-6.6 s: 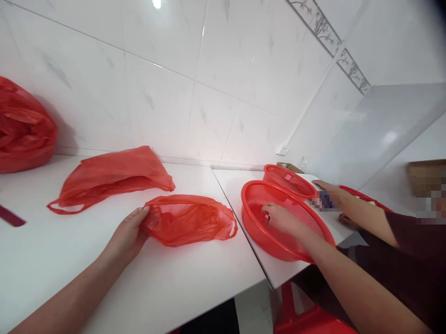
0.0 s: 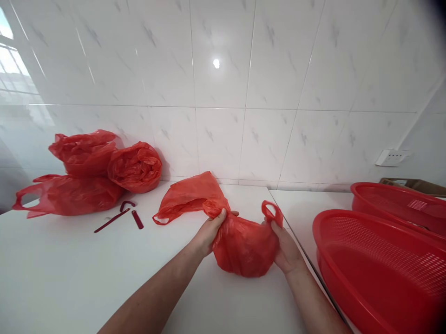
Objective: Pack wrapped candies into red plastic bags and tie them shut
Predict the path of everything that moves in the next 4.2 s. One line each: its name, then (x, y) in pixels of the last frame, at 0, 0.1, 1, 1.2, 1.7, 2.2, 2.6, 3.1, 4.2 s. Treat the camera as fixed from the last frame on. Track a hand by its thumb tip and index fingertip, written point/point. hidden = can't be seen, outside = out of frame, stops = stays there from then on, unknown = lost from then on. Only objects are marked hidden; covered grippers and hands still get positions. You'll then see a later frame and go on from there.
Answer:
red plastic bag: (245, 245) (245, 246) (239, 269) (242, 263) (241, 262) (238, 264) (242, 267) (242, 265) (240, 253)
left hand: (224, 210)/(235, 213) (220, 211)/(231, 216) (241, 247)/(243, 249) (241, 247)/(243, 241) (233, 235)/(235, 240) (234, 234)/(230, 238) (236, 249)/(236, 245) (227, 250)/(233, 247) (220, 230)/(220, 230)
right hand: (273, 219)/(266, 219) (277, 217)/(271, 217) (241, 235)/(238, 236) (253, 226)/(254, 237) (250, 229)/(248, 230) (243, 242)/(247, 241) (251, 241)/(244, 230) (255, 230)/(252, 226) (262, 231)/(263, 229)

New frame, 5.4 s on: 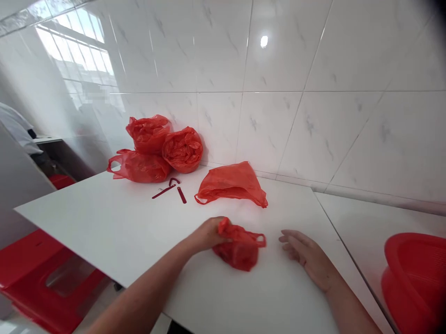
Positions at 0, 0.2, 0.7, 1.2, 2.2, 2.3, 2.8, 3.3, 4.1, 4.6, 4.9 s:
red plastic bag: (238, 247) (191, 223) (138, 196) stops
red plastic bag: hidden hidden hidden hidden (261, 218) (259, 214) (256, 211) (272, 218) (282, 219) (293, 229) (296, 226)
stack of empty red plastic bags: (231, 184) (231, 184) (235, 182) (252, 191) (267, 197) (263, 193) (230, 181) (232, 186) stops
left hand: (231, 242)/(231, 235) (188, 217)/(187, 215) (212, 198)/(211, 184) (240, 209)/(238, 213) (254, 225)/(250, 202) (249, 216)/(245, 198) (227, 193)/(219, 185) (256, 220)/(261, 204) (255, 227)/(264, 225) (271, 234)/(269, 220) (259, 229)/(263, 229)
right hand: (291, 235)/(284, 234) (289, 234)/(283, 232) (289, 234)/(284, 232) (279, 234)/(276, 234) (284, 241)/(278, 243) (287, 241)/(282, 243) (310, 241)/(311, 245) (316, 240)/(312, 230) (309, 226)/(302, 225) (301, 232)/(300, 227) (314, 226)/(314, 224)

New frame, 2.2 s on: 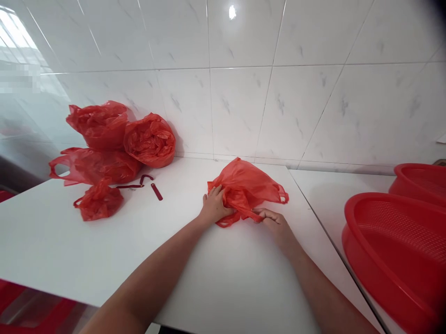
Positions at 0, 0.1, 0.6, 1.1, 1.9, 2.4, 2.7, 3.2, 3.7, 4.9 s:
red plastic bag: (240, 202) (238, 199) (235, 197) (250, 200) (259, 200) (269, 208) (272, 205) (273, 208) (269, 212) (261, 220)
stack of empty red plastic bags: (245, 181) (241, 178) (208, 170) (210, 175) stops
left hand: (235, 211)/(229, 189) (230, 203)/(224, 185) (205, 183)/(197, 176) (236, 205)/(239, 189) (235, 213)/(243, 209) (250, 217)/(247, 204) (239, 214)/(242, 213) (245, 218)/(251, 219) (242, 210)/(241, 209) (250, 214)/(247, 214)
right hand: (262, 221)/(257, 224) (265, 220)/(260, 223) (285, 216)/(286, 219) (290, 214)/(286, 205) (283, 202)/(278, 202) (277, 209)/(276, 204) (288, 201)/(287, 200) (271, 208)/(261, 204) unknown

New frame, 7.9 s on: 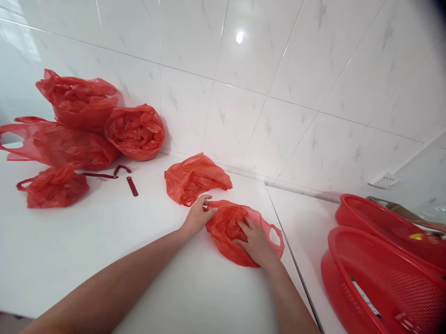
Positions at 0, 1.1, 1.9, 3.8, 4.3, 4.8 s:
red plastic colander basket: (385, 283) outside outside (380, 318) stops
red and white candy packet: (408, 322) (408, 322) (408, 322) hidden (397, 278) (332, 236)
right hand: (235, 238)/(237, 220) (368, 326)/(375, 307) outside unknown

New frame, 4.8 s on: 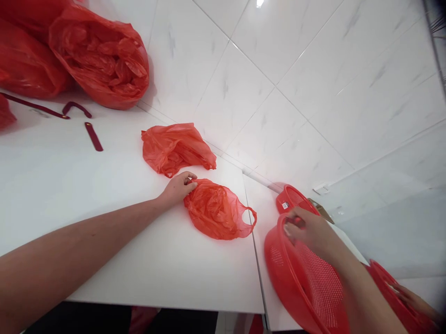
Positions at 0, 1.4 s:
red and white candy packet: (295, 223) (218, 205)

